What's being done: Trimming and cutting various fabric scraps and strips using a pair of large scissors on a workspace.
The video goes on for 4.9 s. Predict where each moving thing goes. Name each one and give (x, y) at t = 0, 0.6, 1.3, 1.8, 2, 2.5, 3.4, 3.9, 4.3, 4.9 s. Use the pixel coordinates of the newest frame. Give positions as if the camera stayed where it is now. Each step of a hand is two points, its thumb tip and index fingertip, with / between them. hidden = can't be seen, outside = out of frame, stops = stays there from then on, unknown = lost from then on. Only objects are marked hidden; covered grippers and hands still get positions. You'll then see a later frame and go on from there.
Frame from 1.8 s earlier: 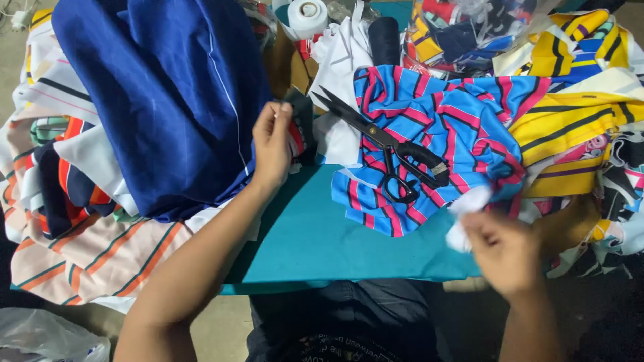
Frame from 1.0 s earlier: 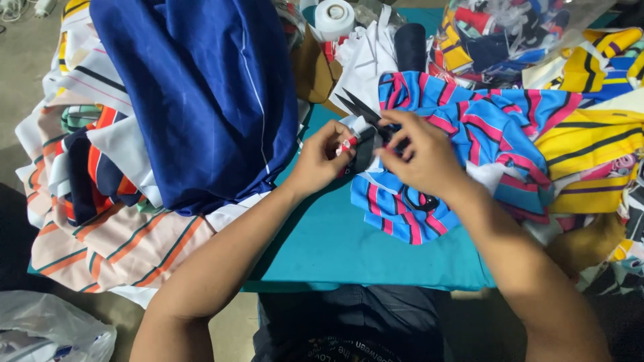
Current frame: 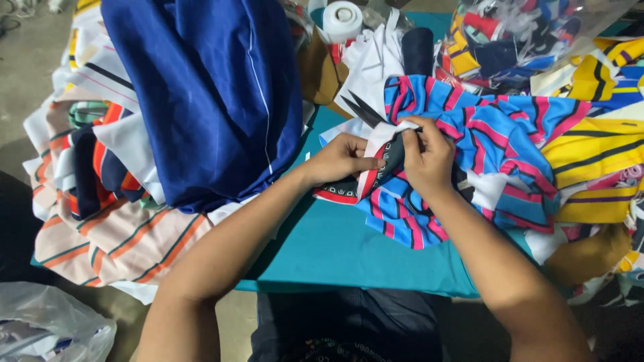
black, red and white patterned fabric strip: (376, 164) (368, 156) (350, 176) (368, 170) (368, 168) (366, 164) (357, 170) (357, 177) (357, 174) (369, 166)
left hand: (380, 163)/(375, 168) (369, 121)/(359, 149) (362, 160)/(372, 148) (351, 167)/(363, 155) (352, 168)/(365, 154) (359, 162)/(369, 141) (304, 11)/(300, 18) (365, 142)/(364, 142) (348, 151)/(370, 129) (372, 170)/(368, 173)
right hand: (410, 128)/(401, 123) (411, 125)/(401, 124) (368, 161)/(365, 149) (167, 296)/(158, 282) outside/(139, 349) (311, 243)/(322, 246) (384, 152)/(375, 132) (389, 133)/(417, 156) (367, 169)/(365, 130) (389, 133)/(388, 125)

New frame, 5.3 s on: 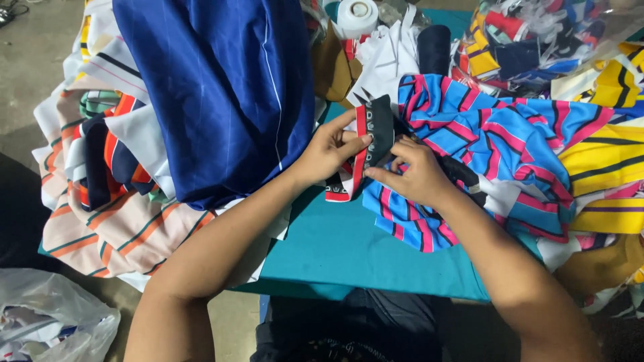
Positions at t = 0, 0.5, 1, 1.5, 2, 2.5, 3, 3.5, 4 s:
black, red and white patterned fabric strip: (370, 143) (354, 156) (365, 168) (363, 163) (379, 158) (366, 152) (375, 162) (371, 152) (366, 155)
left hand: (369, 142)/(375, 105) (341, 113)/(347, 95) (366, 144)/(383, 140) (347, 117)/(360, 108) (368, 149)/(384, 120) (359, 128)/(367, 114) (375, 152)/(385, 133) (364, 136)/(362, 145) (367, 135)/(356, 157)
right hand: (364, 170)/(377, 160) (375, 192)/(358, 180) (372, 167)/(376, 162) (369, 188)/(354, 170) (387, 162)/(371, 155) (373, 168)/(361, 159) (379, 169)/(367, 156) (381, 158)/(374, 124) (374, 155)/(389, 127)

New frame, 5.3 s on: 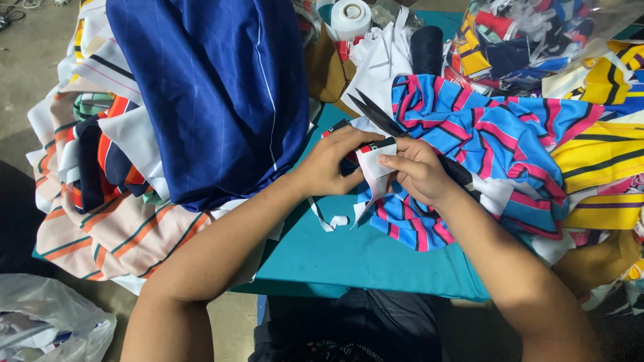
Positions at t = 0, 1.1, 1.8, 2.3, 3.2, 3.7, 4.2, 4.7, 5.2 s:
black, red and white patterned fabric strip: (374, 164) (370, 162) (346, 132) (357, 143) (384, 154) (375, 157) (375, 158) (376, 158) (371, 154)
left hand: (362, 168)/(381, 142) (361, 134)/(364, 122) (341, 117)/(345, 108) (359, 135)/(366, 127) (361, 138)/(357, 125) (348, 125)/(350, 119) (370, 146)/(371, 136) (368, 142)/(368, 142) (365, 140)/(361, 133)
right hand: (382, 157)/(374, 157) (369, 190)/(367, 186) (373, 176)/(365, 162) (363, 167)/(369, 132) (415, 147)/(405, 147) (388, 143)/(387, 137) (377, 154)/(375, 140) (383, 151)/(377, 147) (380, 150)/(381, 143)

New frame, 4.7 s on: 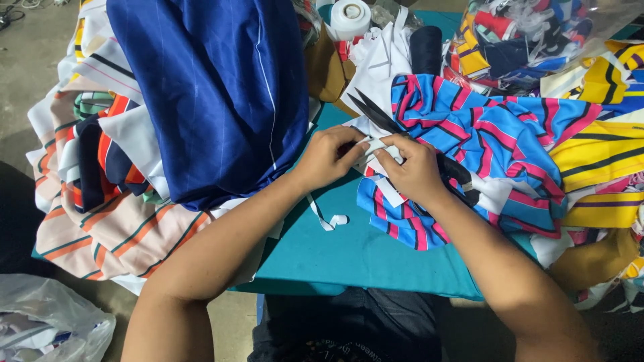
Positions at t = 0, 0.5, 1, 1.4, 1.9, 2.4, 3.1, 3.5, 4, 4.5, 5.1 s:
black, red and white patterned fabric strip: (374, 158) (370, 154) (369, 153) (377, 150) (377, 151) (363, 126) (368, 162) (361, 161) (355, 161) (354, 157) (357, 149)
left hand: (367, 142)/(367, 142) (364, 141)/(360, 133) (366, 134)/(362, 137) (362, 143)/(358, 131) (368, 157)/(369, 157) (341, 110)/(338, 112) (364, 154)/(353, 160) (342, 140)/(337, 150) (341, 135)/(335, 147) (344, 130)/(336, 144) (346, 126)/(336, 142)
right hand: (382, 151)/(376, 147) (379, 150)/(380, 144) (383, 148)/(381, 149) (391, 141)/(390, 142) (405, 136)/(400, 135) (400, 134)/(400, 135) (379, 153)/(379, 148) (363, 166)/(360, 141) (365, 185)/(355, 173) (364, 189)/(347, 173) (366, 181)/(357, 166)

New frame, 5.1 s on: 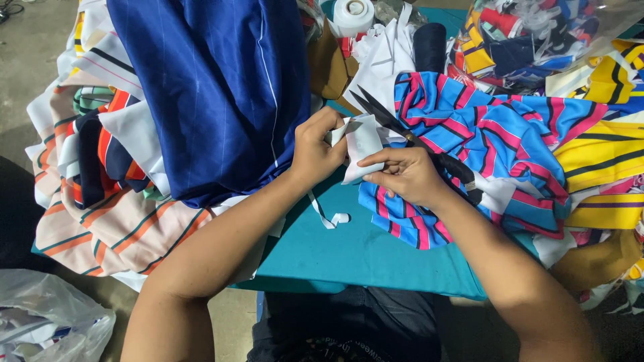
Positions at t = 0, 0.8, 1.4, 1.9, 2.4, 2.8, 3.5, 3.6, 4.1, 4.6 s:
black, red and white patterned fabric strip: (360, 147) (357, 147) (362, 141) (375, 149) (377, 166) stops
left hand: (349, 123)/(339, 140) (335, 123)/(329, 131) (340, 129)/(339, 135) (350, 124)/(340, 135) (371, 141)/(371, 147) (366, 146)/(382, 137) (368, 140)/(374, 129) (366, 136)/(375, 129) (368, 140)/(376, 137) (377, 150)/(380, 140)
right hand: (368, 179)/(360, 164) (380, 177)/(368, 164) (378, 157)/(372, 152) (392, 141)/(384, 142) (375, 150)/(372, 145) (383, 148)/(382, 142) (376, 150)/(374, 142) (381, 147)/(377, 141) (378, 145)/(378, 141) (384, 147)/(388, 148)

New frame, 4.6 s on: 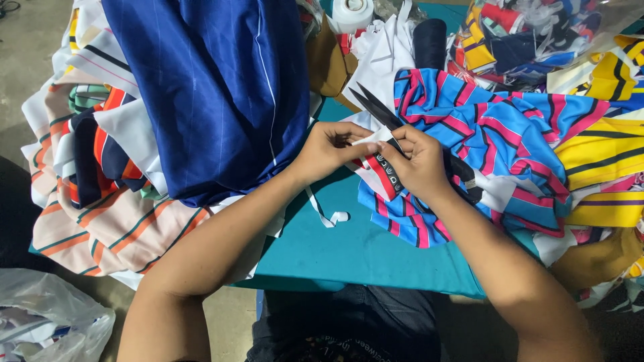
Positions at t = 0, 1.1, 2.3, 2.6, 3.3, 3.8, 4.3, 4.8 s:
black, red and white patterned fabric strip: (379, 164) (381, 149) (328, 136) (329, 131) (368, 138) (383, 133) (398, 121) (409, 120)
left hand: (376, 148)/(379, 138) (385, 126)/(385, 123) (304, 68)/(304, 73) (299, 71)/(300, 72) (300, 70)/(303, 76) (303, 78)/(308, 81) (314, 84)/(316, 86) (321, 93)/(325, 96)
right hand: (383, 145)/(387, 146) (370, 160)/(376, 158) (358, 183)/(361, 168) (356, 187)/(357, 179) (429, 200)/(412, 184) (453, 174)/(450, 171) (472, 144)/(477, 138) (491, 133)/(487, 134)

